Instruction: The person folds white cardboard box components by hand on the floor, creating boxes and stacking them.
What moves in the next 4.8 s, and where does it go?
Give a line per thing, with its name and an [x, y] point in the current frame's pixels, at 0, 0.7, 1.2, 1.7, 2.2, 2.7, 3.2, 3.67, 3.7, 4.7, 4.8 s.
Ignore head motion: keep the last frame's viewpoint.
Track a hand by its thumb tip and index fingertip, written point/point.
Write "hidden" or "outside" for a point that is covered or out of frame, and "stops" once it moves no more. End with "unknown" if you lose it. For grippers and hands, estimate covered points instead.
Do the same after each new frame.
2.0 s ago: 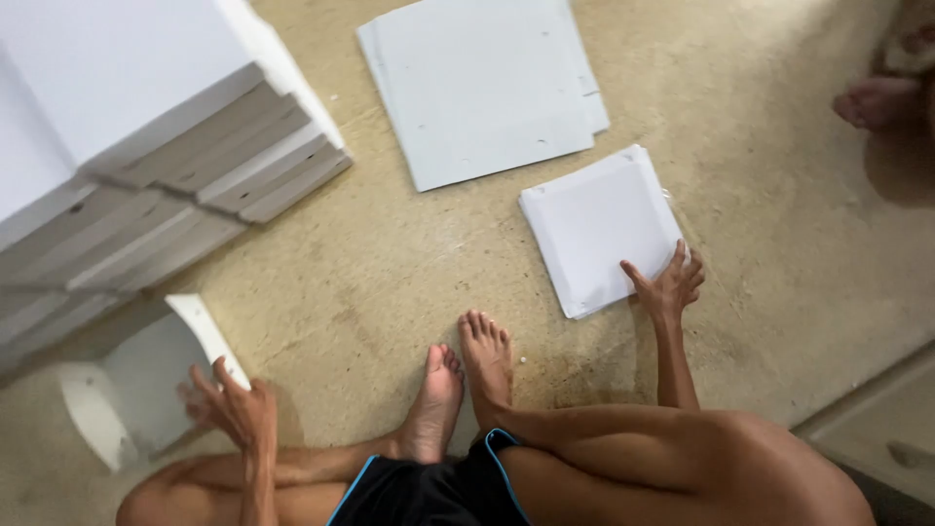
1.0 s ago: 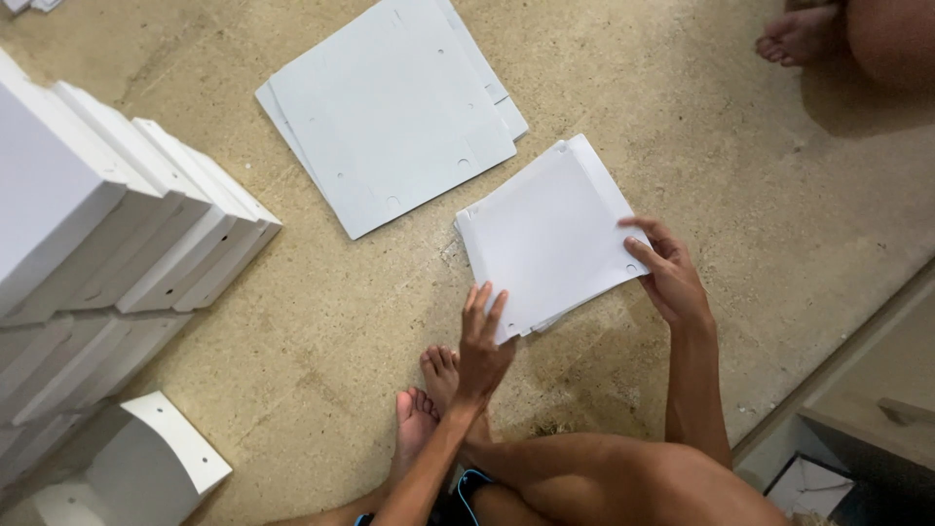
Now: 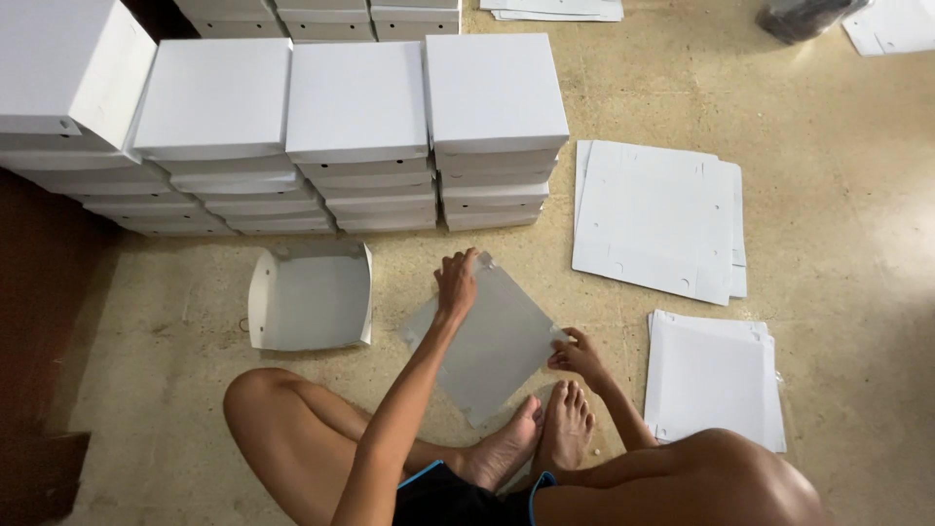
cardboard box lid, white outside and grey inside: [484, 339] [474, 338] [471, 334] [466, 325] [461, 325] [459, 326] stops
left hand: [468, 278]/[475, 254] [515, 284]/[516, 276] [513, 283]/[514, 275] [500, 276]/[499, 275] [501, 281]/[497, 272] [496, 283]/[499, 280] [496, 287]/[497, 282] stops
right hand: [554, 342]/[555, 334] [523, 304]/[529, 295] [527, 291]/[522, 289] [507, 275]/[508, 279] [502, 278]/[504, 280] [502, 280]/[501, 282] [500, 285]/[498, 286] [498, 287]/[497, 288] [497, 287]/[497, 289] [496, 291]/[496, 292] [493, 293]/[494, 291]

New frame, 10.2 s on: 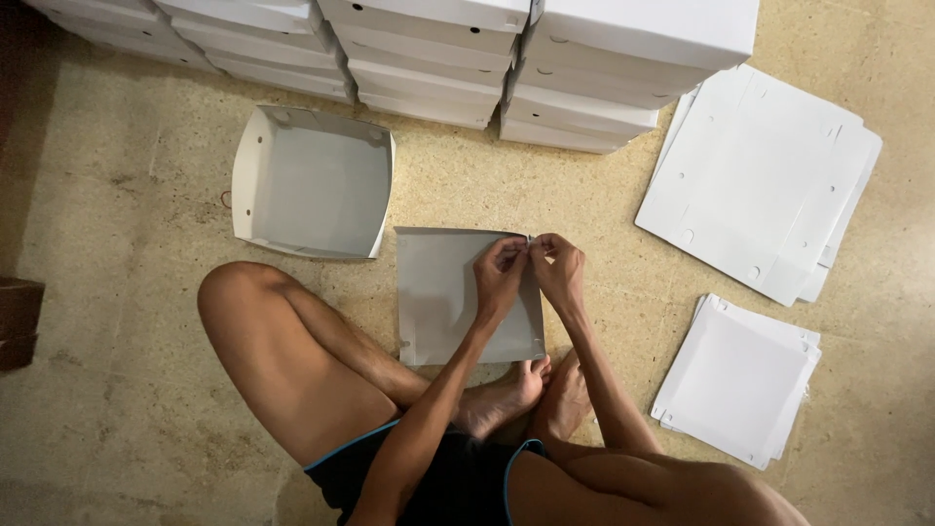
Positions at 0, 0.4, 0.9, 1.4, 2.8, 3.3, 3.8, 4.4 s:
cardboard box lid, white outside and grey inside: [469, 297] [469, 296] [468, 296] [468, 299] [484, 309] [502, 304] [503, 307] [488, 307]
left hand: [528, 250]/[528, 241] [522, 249]/[525, 239] [525, 249]/[527, 239] [528, 251]/[525, 245] [552, 268]/[552, 264] [571, 267]/[568, 265] [565, 271]/[568, 267] [552, 271]/[554, 270]
right hand: [533, 245]/[531, 248] [528, 243]/[529, 248] [528, 242]/[527, 245] [526, 246]/[524, 249] [555, 264]/[551, 269] [575, 267]/[575, 269] [566, 266]/[570, 268] [559, 267]/[557, 269]

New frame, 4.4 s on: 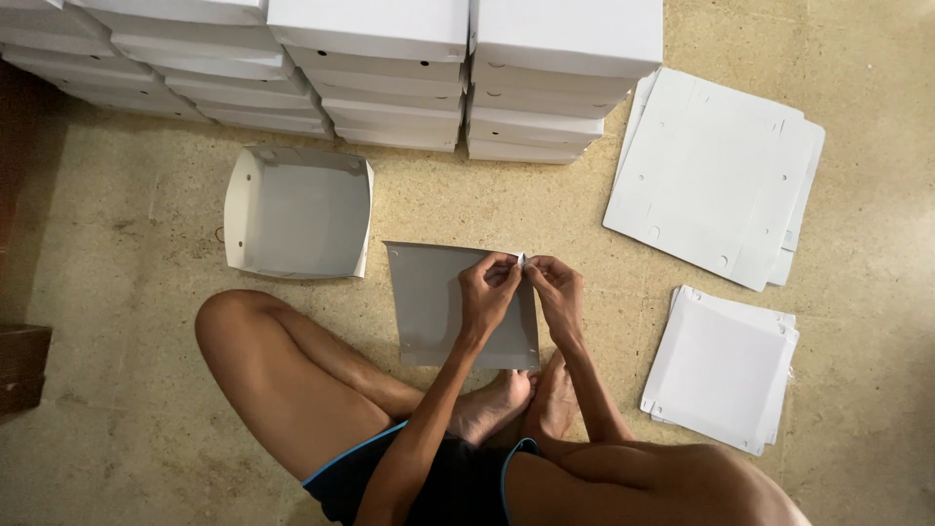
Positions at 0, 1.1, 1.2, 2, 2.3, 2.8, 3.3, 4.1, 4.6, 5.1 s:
cardboard box lid, white outside and grey inside: [463, 307] [463, 313] [465, 312] [470, 321] [473, 322] [471, 322] [468, 326] [469, 323] [475, 314] [474, 308]
left hand: [519, 268]/[521, 267] [517, 268]/[517, 268] [516, 267]/[517, 268] [520, 268]/[522, 267] [529, 270]/[531, 272] [527, 270]/[529, 269] [526, 272]/[523, 269] [525, 267]/[529, 269] [535, 265]/[540, 271] [539, 259]/[539, 264]
right hand: [525, 264]/[523, 265] [522, 268]/[524, 272] [519, 267]/[519, 271] [526, 268]/[523, 274] [532, 269]/[530, 279] [530, 266]/[528, 273] [525, 267]/[518, 276] [531, 269]/[527, 271] [542, 264]/[541, 269] [544, 263]/[542, 268]

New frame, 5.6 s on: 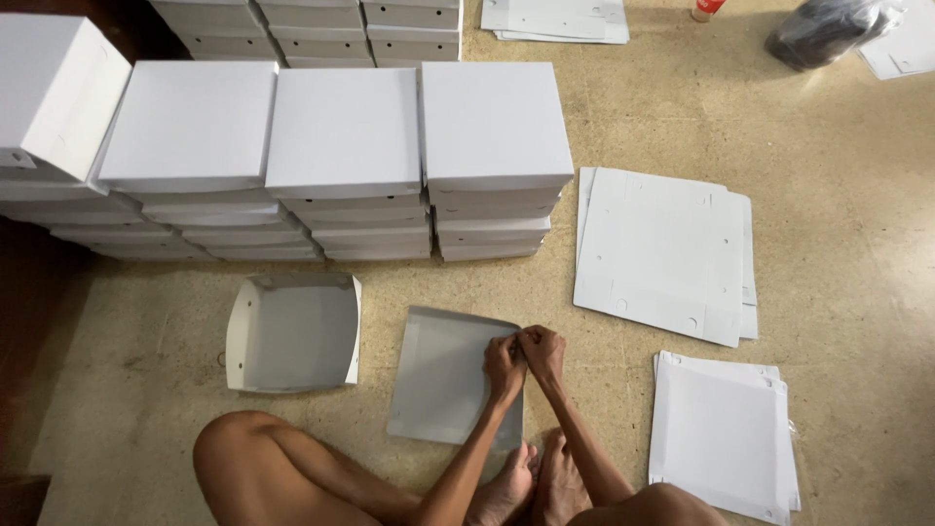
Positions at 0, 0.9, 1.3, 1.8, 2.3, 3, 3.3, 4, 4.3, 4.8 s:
cardboard box lid, white outside and grey inside: [457, 378] [453, 372] [450, 372] [454, 376] [456, 383] [477, 388] [471, 387] [466, 392] [466, 394] [473, 398]
left hand: [520, 343]/[521, 342] [410, 326]/[401, 306] [408, 316]/[409, 319] [412, 324]/[400, 312] [408, 326]/[404, 313] [404, 363]/[396, 357] [402, 361]/[389, 356] [404, 363]/[385, 358] [405, 363]/[383, 359] [412, 362]/[404, 358]
right hand: [520, 334]/[519, 336] [514, 333]/[510, 326] [513, 333]/[514, 324] [544, 299]/[536, 284] [429, 332]/[434, 323] [410, 359]/[408, 355] stops

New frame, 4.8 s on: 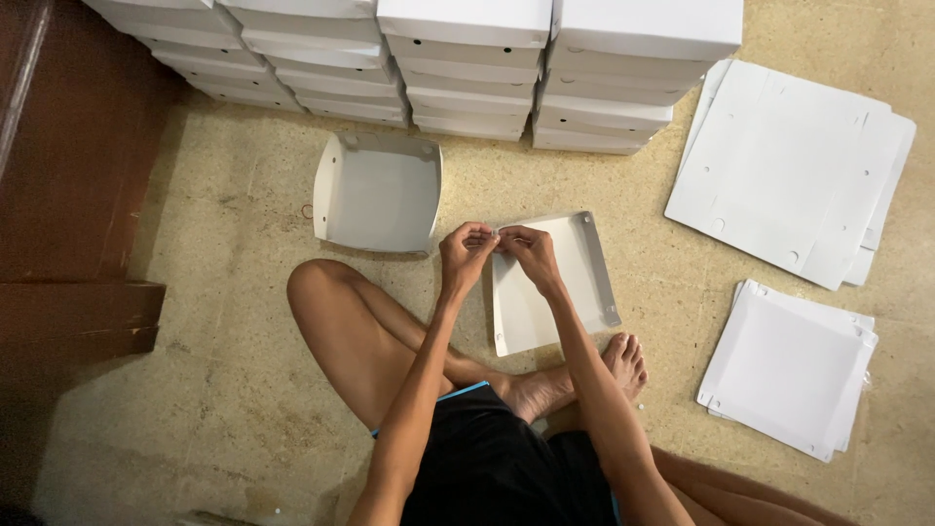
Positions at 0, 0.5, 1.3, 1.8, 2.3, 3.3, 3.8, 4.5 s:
left hand: [498, 237]/[490, 232] [494, 245]/[492, 241] [494, 277]/[493, 258] [499, 286]/[493, 247] [499, 284]/[497, 237] [509, 310]/[507, 305] [506, 322]/[497, 301] [503, 313]/[495, 296]
right hand: [497, 239]/[493, 234] [504, 244]/[503, 245] [496, 257]/[491, 252] [502, 256]/[498, 243] [500, 326]/[511, 313] [515, 326]/[517, 325] [507, 313]/[520, 315] [505, 309]/[517, 311]

